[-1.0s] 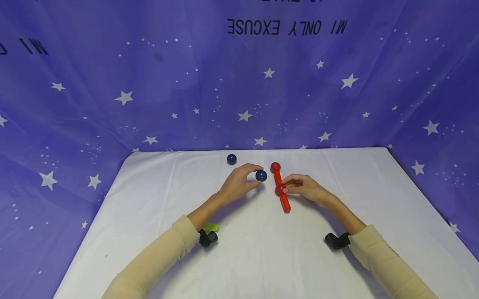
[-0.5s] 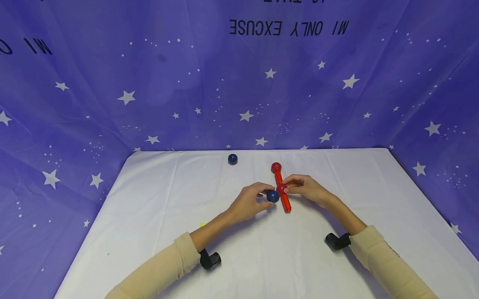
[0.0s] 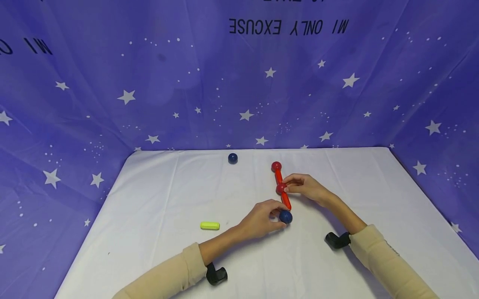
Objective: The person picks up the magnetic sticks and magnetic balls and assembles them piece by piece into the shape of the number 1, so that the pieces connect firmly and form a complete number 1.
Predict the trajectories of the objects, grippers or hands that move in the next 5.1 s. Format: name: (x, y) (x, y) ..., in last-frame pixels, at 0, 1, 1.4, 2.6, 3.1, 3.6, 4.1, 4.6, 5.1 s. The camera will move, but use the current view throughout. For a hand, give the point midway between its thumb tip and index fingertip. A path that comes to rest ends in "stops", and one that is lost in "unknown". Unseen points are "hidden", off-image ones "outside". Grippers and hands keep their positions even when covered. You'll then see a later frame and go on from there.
left hand: (286, 219) (291, 221) (291, 221) (291, 218) (291, 218) (291, 218) (287, 218) (262, 210) (216, 217)

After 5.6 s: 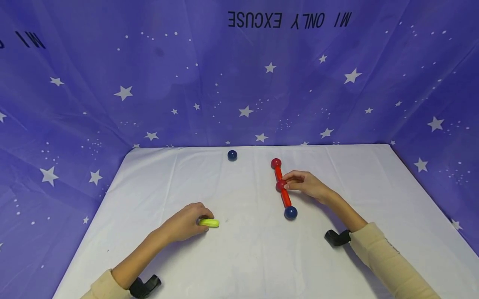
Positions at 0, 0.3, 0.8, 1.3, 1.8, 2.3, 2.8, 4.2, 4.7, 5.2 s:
yellow magnetic stick: (210, 223) (210, 222) (233, 219) (261, 223) (279, 229) (291, 229) (295, 229) stops
left hand: (209, 226) (209, 225) (233, 225) (261, 229) (280, 231) (293, 234) (297, 233) (296, 230) (296, 230) (292, 228)

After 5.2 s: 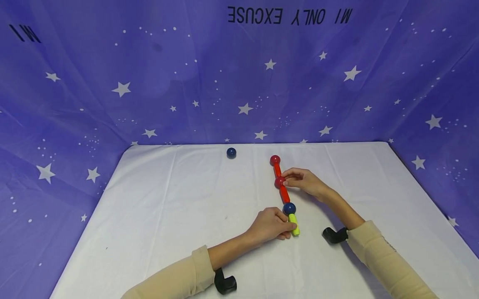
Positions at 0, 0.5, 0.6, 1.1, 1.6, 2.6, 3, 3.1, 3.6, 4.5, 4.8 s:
blue magnetic ball: (231, 153) (231, 153) (231, 153) (231, 153) (231, 152) (233, 152) (238, 160) (240, 162) (250, 178) (266, 206) (269, 210)
left hand: (292, 226) (264, 193) (258, 185) (232, 157) (229, 151) (233, 151) (239, 158) (241, 161) (251, 177) (268, 206) (271, 211)

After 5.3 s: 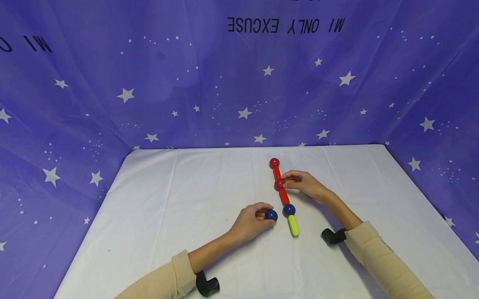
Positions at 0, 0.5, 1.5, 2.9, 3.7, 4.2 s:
blue magnetic ball: (271, 216) (275, 222) (282, 232) (285, 238) (289, 241) (292, 244)
left hand: (273, 217) (278, 224) (285, 234) (288, 240) (290, 243) (293, 247)
right hand: (281, 183) (282, 183) (289, 184) (294, 221) stops

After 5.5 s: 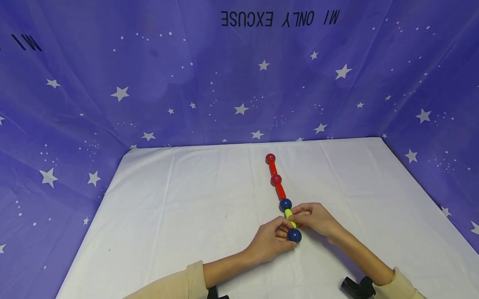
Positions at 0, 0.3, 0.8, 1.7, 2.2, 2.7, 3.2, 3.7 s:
blue magnetic ball: (285, 204) (285, 204) (284, 205) (284, 205) (282, 205) (279, 205) (275, 204) (270, 204)
yellow magnetic stick: (290, 218) (290, 219) (290, 218) (289, 218) (287, 218) (284, 218) (279, 217) (275, 217)
blue magnetic ball: (294, 236) (295, 236) (297, 235) (296, 236) (293, 236) (289, 236) (285, 235) (281, 234)
red magnetic stick-and-ball chain: (275, 179) (275, 179) (275, 180) (276, 179) (274, 180) (272, 179) (267, 179) (263, 179)
left hand: (295, 239) (295, 239) (298, 238) (296, 238) (294, 238) (291, 237) (286, 236) (282, 236)
right hand: (289, 218) (289, 218) (289, 218) (289, 218) (286, 217) (283, 217) (278, 216) (274, 216)

